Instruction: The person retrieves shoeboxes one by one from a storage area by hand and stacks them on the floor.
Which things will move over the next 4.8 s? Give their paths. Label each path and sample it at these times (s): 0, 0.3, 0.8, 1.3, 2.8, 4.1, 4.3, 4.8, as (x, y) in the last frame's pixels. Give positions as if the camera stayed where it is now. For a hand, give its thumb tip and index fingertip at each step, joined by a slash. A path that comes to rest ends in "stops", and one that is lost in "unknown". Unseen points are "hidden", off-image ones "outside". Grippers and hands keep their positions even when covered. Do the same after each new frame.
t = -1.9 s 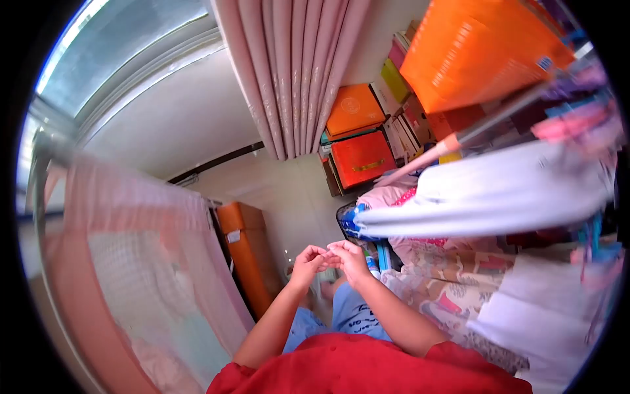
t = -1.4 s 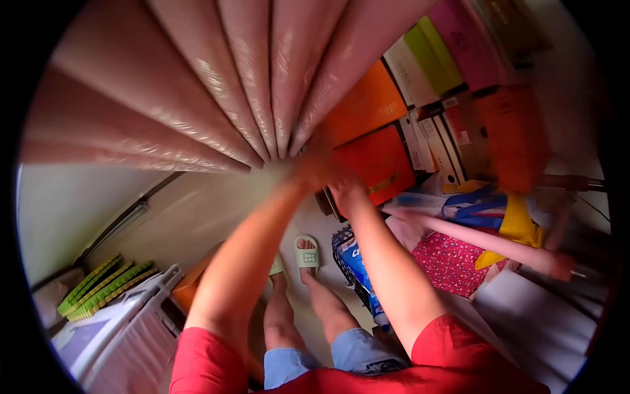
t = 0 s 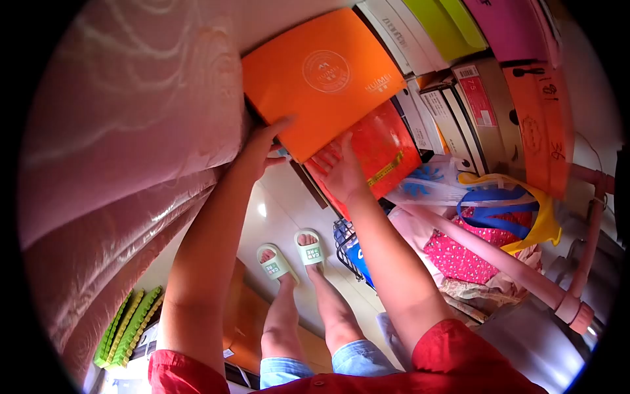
red bridal shoebox: (372, 153) (362, 156) (363, 161) (364, 146) (298, 203) (284, 307) (333, 384) outside
left hand: (291, 121)/(285, 125) (302, 176)/(302, 176) (331, 180)/(321, 188) (309, 162)/(332, 159) (259, 230)/(263, 217) (244, 355)/(236, 322) outside outside
right hand: (348, 134)/(325, 138) (370, 189)/(369, 193) (399, 203)/(375, 203) (445, 189)/(419, 170) (361, 188)/(363, 182) (338, 328)/(333, 301) (389, 388)/(377, 368) outside

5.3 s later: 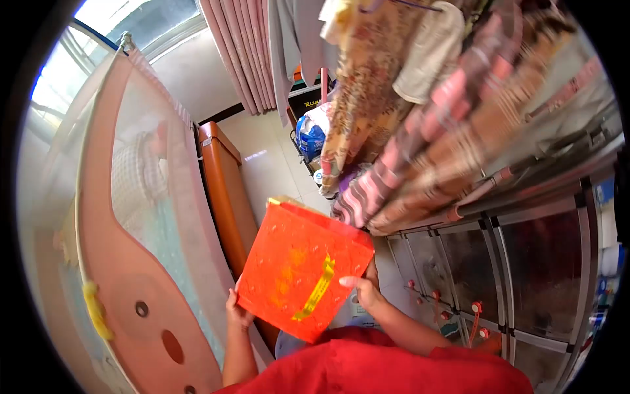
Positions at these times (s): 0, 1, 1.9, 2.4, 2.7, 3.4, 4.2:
red bridal shoebox: (304, 271) (459, 392) (441, 388) (436, 390) (436, 390) hidden hidden
left hand: (222, 287)/(239, 273) outside/(448, 385) (435, 389)/(436, 383) (438, 393)/(436, 388) outside/(415, 391) (305, 295)/(308, 289) (250, 120)/(252, 120)
right hand: (346, 281)/(357, 245) outside/(488, 387) outside/(456, 391) outside outside/(418, 393) (319, 286)/(313, 285) (266, 92)/(270, 93)

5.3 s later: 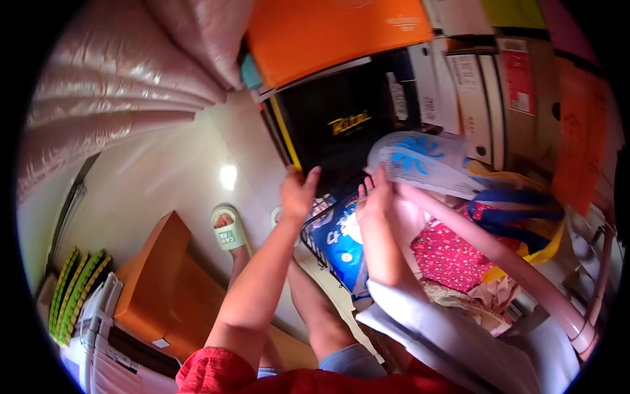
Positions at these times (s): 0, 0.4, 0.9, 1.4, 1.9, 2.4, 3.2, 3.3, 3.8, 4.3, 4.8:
white plastic rack with blue fans: (431, 163) (440, 152) (441, 198) outside hidden outside (504, 360) (508, 351) (515, 291) (517, 318) hidden
left hand: (315, 173)/(299, 169) (370, 174)/(367, 158) (354, 164)/(336, 165) unknown
right hand: (378, 164)/(382, 170) (411, 141)/(400, 146) (412, 225)/(401, 219) outside outside outside (537, 354)/(544, 342) (530, 365)/(538, 353) (488, 321)/(504, 312) (468, 341)/(476, 335) outside

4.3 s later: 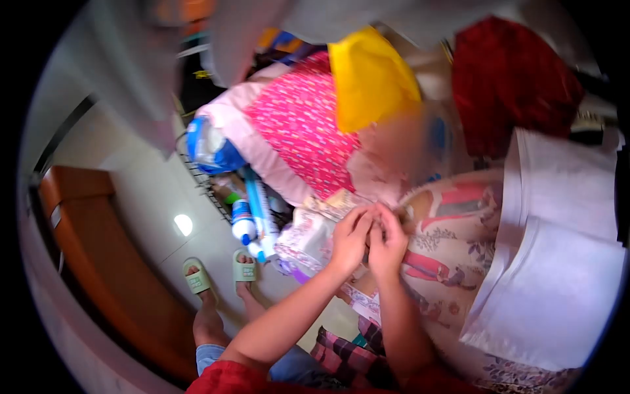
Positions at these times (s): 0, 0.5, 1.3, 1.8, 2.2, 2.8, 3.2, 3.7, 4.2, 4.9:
black Ritai shoebox: (200, 81) (200, 81) (205, 79) (195, 77) (188, 90) (165, 108) (124, 147) (127, 141) stops
brown Qiangren shoebox: hidden (181, 111) (181, 111) (181, 111) (181, 111) (181, 111) (181, 111) (181, 111) (203, 88) (200, 87)
left hand: (367, 214)/(375, 211) (113, 223)/(115, 220) (186, 94)/(184, 89) (173, 81)/(168, 90) (157, 107)/(154, 116) (137, 132)/(145, 131) (106, 177)/(116, 179) (118, 168)/(116, 175) stops
right hand: (375, 225)/(380, 205) (63, 207)/(63, 168) (216, 92)/(205, 100) (200, 96)/(189, 107) (171, 107)/(179, 127) (169, 116)/(170, 120) (132, 159)/(146, 160) (188, 105)/(185, 122) (190, 107)/(191, 127) (194, 106)/(188, 124)

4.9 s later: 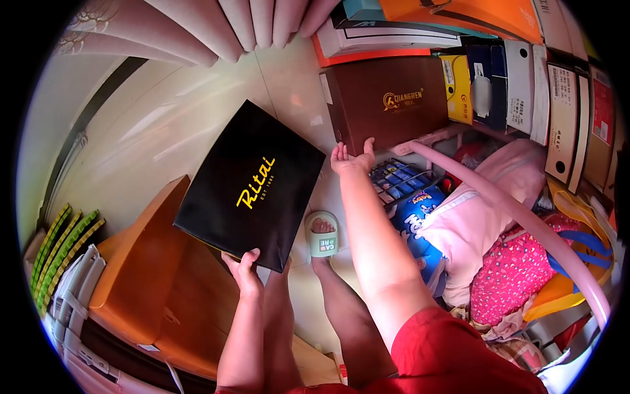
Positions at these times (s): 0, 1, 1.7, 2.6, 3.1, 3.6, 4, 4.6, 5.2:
black Ritai shoebox: (251, 185) (249, 187) (281, 367) hidden outside outside outside (417, 384) (411, 387)
brown Qiangren shoebox: (388, 101) (376, 107) (372, 112) stops
left hand: (253, 253)/(232, 238) (251, 255)/(226, 239) outside unknown
right hand: (374, 134)/(348, 147) (349, 138)/(335, 156) outside/(371, 365) unknown

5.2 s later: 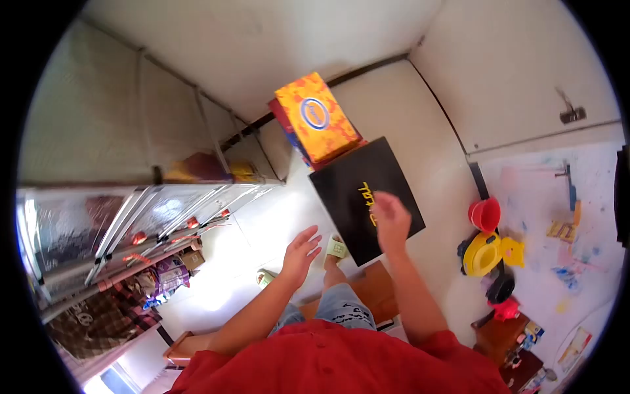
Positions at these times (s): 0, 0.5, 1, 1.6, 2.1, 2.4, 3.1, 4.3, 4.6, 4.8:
brown Qiangren shoebox: (158, 294) (158, 294) (158, 294) (158, 294) (155, 293) (156, 289) (166, 303) (141, 354) (144, 378) (152, 393)
left hand: (314, 242)/(315, 228) (172, 377)/(172, 372) (171, 369)/(171, 367) (177, 342)/(179, 341) (160, 305)/(161, 306) (159, 302)/(164, 304) (171, 317)/(173, 318) (135, 373)/(143, 375) outside outside
right hand: (373, 207)/(378, 196) (169, 374)/(170, 373) (156, 371)/(157, 371) (159, 331)/(159, 330) (158, 301)/(158, 296) (157, 296)/(155, 290) (156, 294)/(154, 288) (125, 334)/(132, 334) (127, 354)/(134, 356) (134, 372)/(142, 373)

